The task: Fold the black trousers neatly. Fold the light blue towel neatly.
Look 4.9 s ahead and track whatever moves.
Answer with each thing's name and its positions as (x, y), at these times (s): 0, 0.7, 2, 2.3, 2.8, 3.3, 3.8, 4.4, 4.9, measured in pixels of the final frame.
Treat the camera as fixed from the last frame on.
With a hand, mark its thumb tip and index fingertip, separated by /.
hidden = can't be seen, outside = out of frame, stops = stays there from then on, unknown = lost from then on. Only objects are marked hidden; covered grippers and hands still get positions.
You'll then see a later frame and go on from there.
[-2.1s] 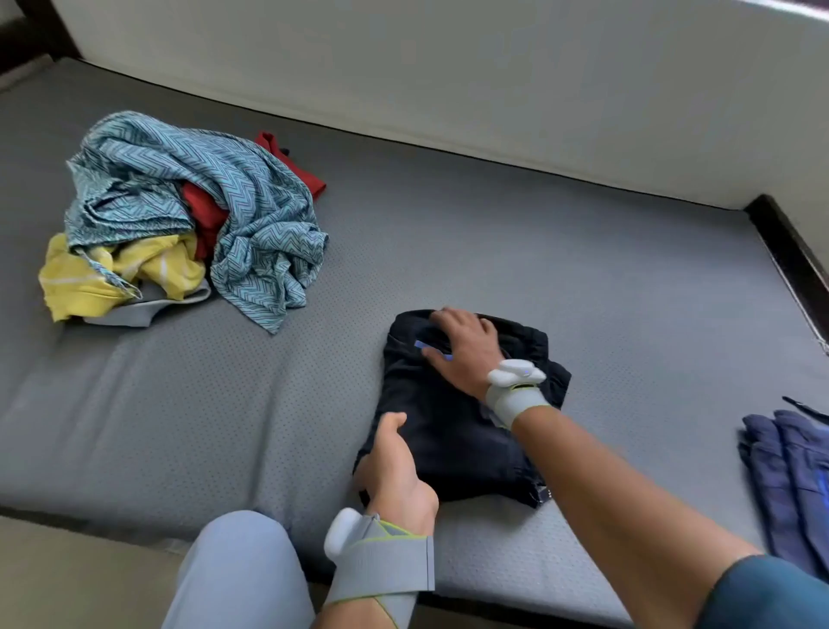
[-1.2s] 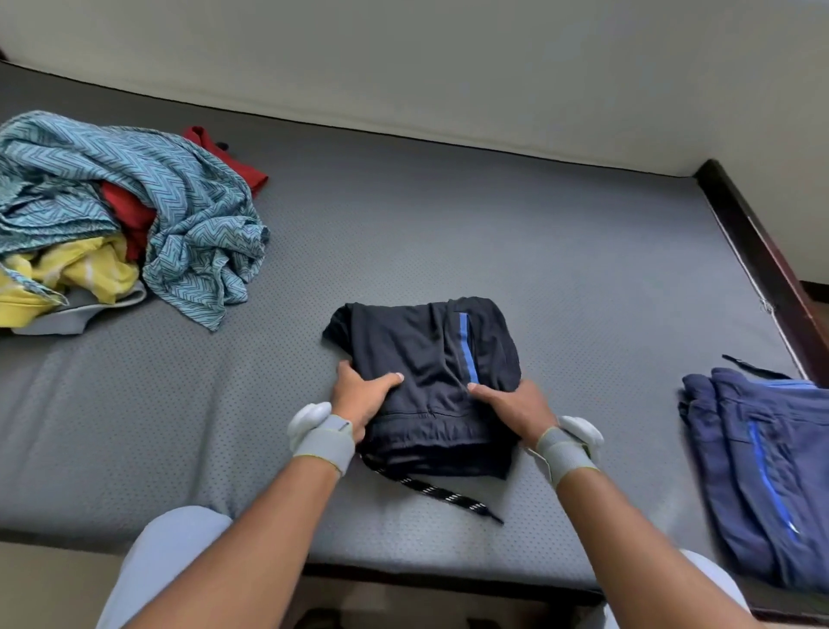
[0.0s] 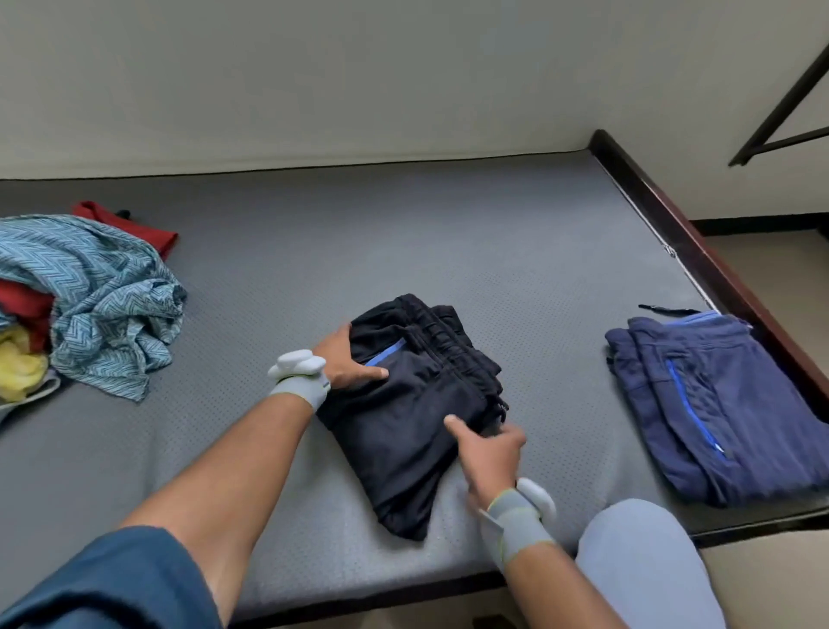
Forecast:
black trousers with blue stripe: (409, 405) (446, 389) (677, 386) stops
light blue zigzag-patterned cloth: (91, 288) (91, 288) (91, 288) (91, 288) (40, 286) (120, 312) (314, 355) (409, 365) (391, 382)
left hand: (390, 373)/(357, 328) (428, 387)/(423, 370) (404, 422)/(366, 374) (265, 433)/(224, 396) (175, 371)/(144, 354) (368, 442)/(374, 436) (282, 474)/(266, 463) (258, 447)/(220, 396) (228, 437)/(242, 419)
right hand: (439, 420)/(485, 431) (500, 385)/(506, 343) (417, 391)/(461, 352) (322, 390)/(363, 388) (301, 378)/(368, 373) (294, 369)/(355, 364) (535, 345)/(539, 338) (393, 440)/(379, 393) (375, 416)/(377, 423)

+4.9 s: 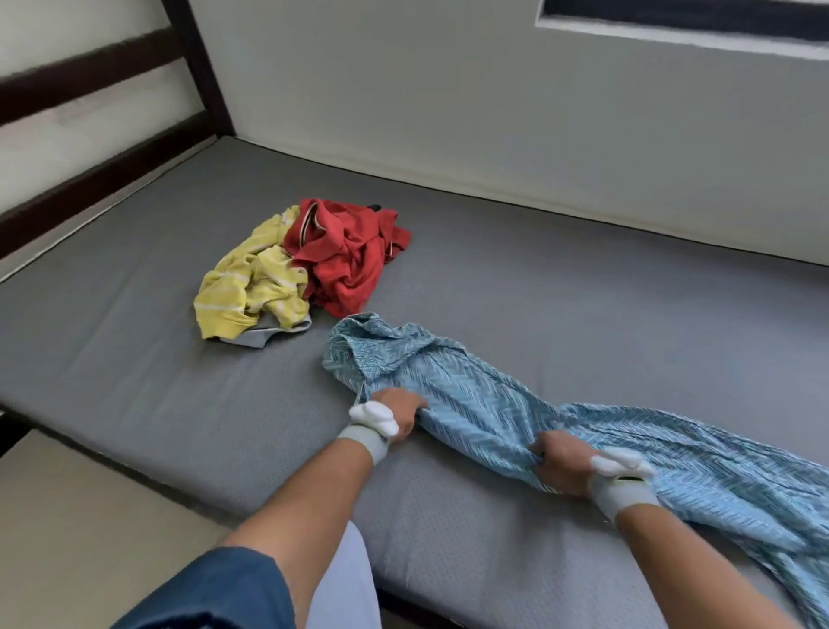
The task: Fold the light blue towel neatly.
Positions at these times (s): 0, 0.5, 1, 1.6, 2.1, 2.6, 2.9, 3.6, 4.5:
light blue zigzag-patterned cloth: (570, 447) (560, 472) (540, 468) (528, 459) (455, 442) (516, 471) (531, 450) (504, 443) (474, 438)
left hand: (412, 428)/(423, 416) (353, 433)/(321, 365) (352, 356)/(344, 371) (320, 393)/(311, 383) (215, 383)/(199, 379) (400, 372)/(402, 345) (534, 492)/(528, 439) (351, 417)/(358, 400) (337, 464)/(336, 429)
right hand: (544, 473)/(541, 480) (468, 450)/(448, 424) (421, 441)/(433, 406) (409, 463)/(433, 412) (379, 462)/(408, 417) (419, 358)/(407, 363) (570, 420)/(563, 413) (572, 466)/(575, 418) (550, 458)/(612, 468)

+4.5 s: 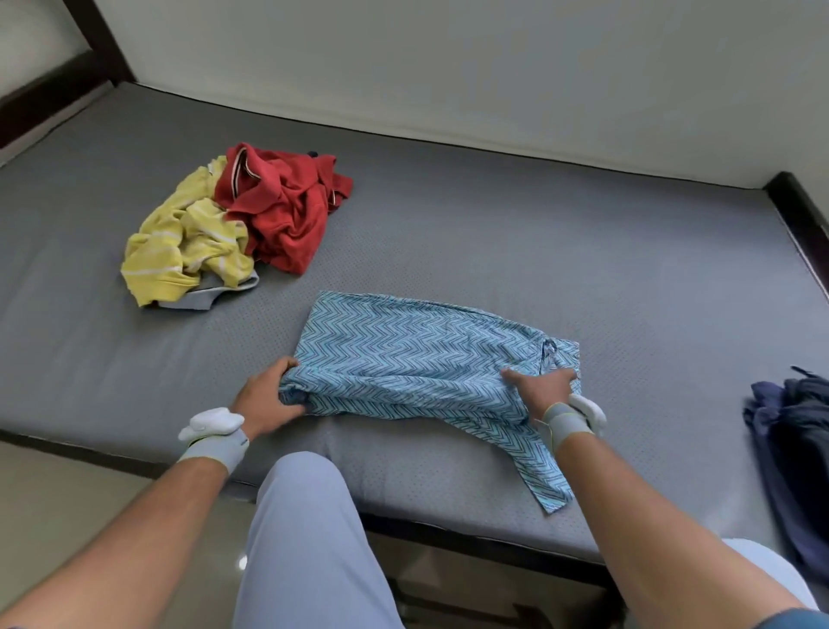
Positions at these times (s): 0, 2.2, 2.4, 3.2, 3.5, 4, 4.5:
light blue zigzag-patterned cloth: (434, 366) (430, 397) (429, 398) (418, 398) (425, 393) (486, 338) (492, 359)
right hand: (503, 374)/(557, 376) (577, 424)/(580, 389) (549, 455)/(551, 418) (451, 496)/(452, 408) (468, 477)/(449, 421) (603, 366)/(555, 331) (537, 385)/(519, 374)

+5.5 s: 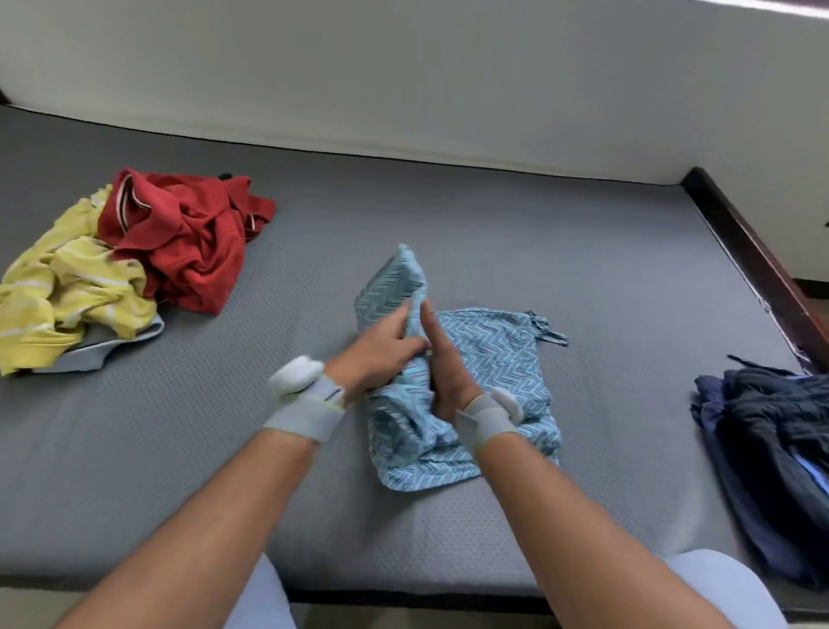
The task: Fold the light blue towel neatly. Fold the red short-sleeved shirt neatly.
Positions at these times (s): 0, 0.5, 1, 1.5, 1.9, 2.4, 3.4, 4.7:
light blue zigzag-patterned cloth: (453, 383) (481, 386) (483, 398) (485, 387) (471, 294) (466, 370) (777, 384) hidden
left hand: (441, 345)/(450, 322) (504, 433)/(479, 380) (446, 404)/(404, 369) (484, 398)/(442, 378) (370, 273)/(425, 287) (417, 356)/(392, 367) (689, 404)/(661, 363) (331, 410)/(287, 363)
right hand: (425, 311)/(395, 324) (500, 366)/(515, 331) (513, 384)/(546, 372) (504, 372)/(502, 360) (477, 329)/(450, 315) (517, 378)/(550, 377) (822, 410)/(810, 368) (414, 422)/(450, 382)

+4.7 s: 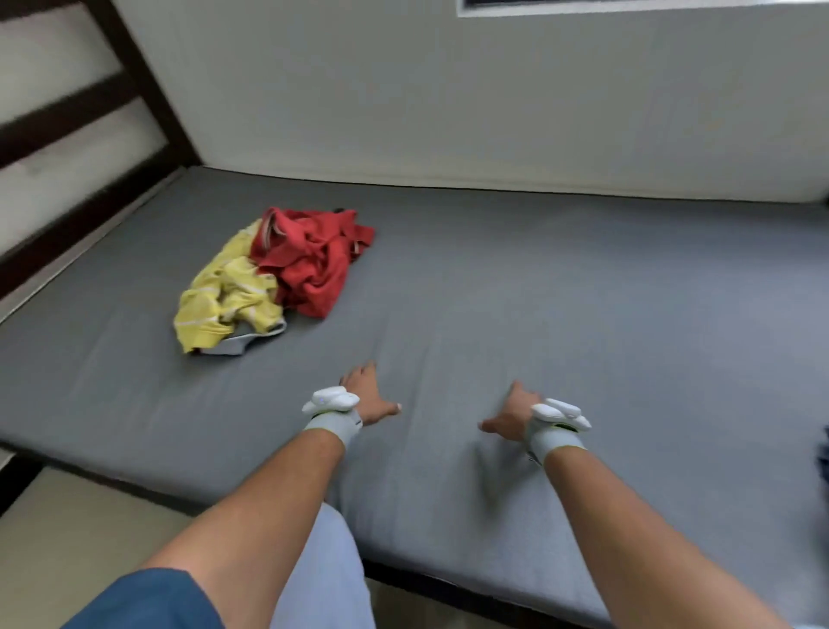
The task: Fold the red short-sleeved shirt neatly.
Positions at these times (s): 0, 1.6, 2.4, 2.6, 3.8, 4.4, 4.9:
red short-sleeved shirt: (311, 257) (360, 284) (457, 412) (442, 404) (598, 277) (530, 409) (521, 403)
left hand: (401, 406)/(370, 363) (484, 340)/(462, 348) (498, 329)/(492, 294) (387, 322)/(379, 300) (395, 119)/(382, 144) (431, 441)/(429, 399) (482, 433)/(487, 433)
right hand: (475, 427)/(515, 396) (443, 390)/(507, 359) (542, 389)/(530, 394) (564, 360)/(554, 360) (701, 221)/(698, 202) (558, 476)/(551, 454) (559, 420)/(557, 418)

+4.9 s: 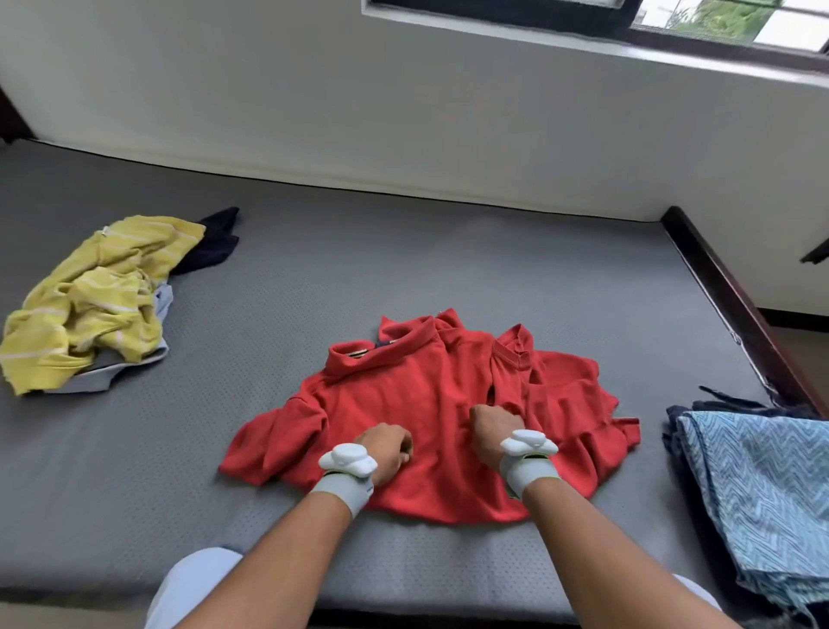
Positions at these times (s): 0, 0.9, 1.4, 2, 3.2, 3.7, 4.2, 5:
red short-sleeved shirt: (440, 418) (458, 439) (452, 451) (459, 441) (404, 292) (384, 321) (388, 312) (385, 399)
left hand: (403, 451)/(408, 450) (369, 523)/(379, 501) (379, 419)/(381, 408) (407, 402)/(379, 320) (319, 174)/(254, 133) (396, 418)/(369, 357) (331, 353)/(329, 344) (270, 512)/(282, 485)
right hand: (475, 430)/(472, 428) (446, 529)/(429, 506) (392, 522)/(423, 508) (507, 369)/(486, 350) (497, 244)/(521, 208) (446, 420)/(457, 388) (430, 372)/(437, 362) (507, 486)/(495, 464)

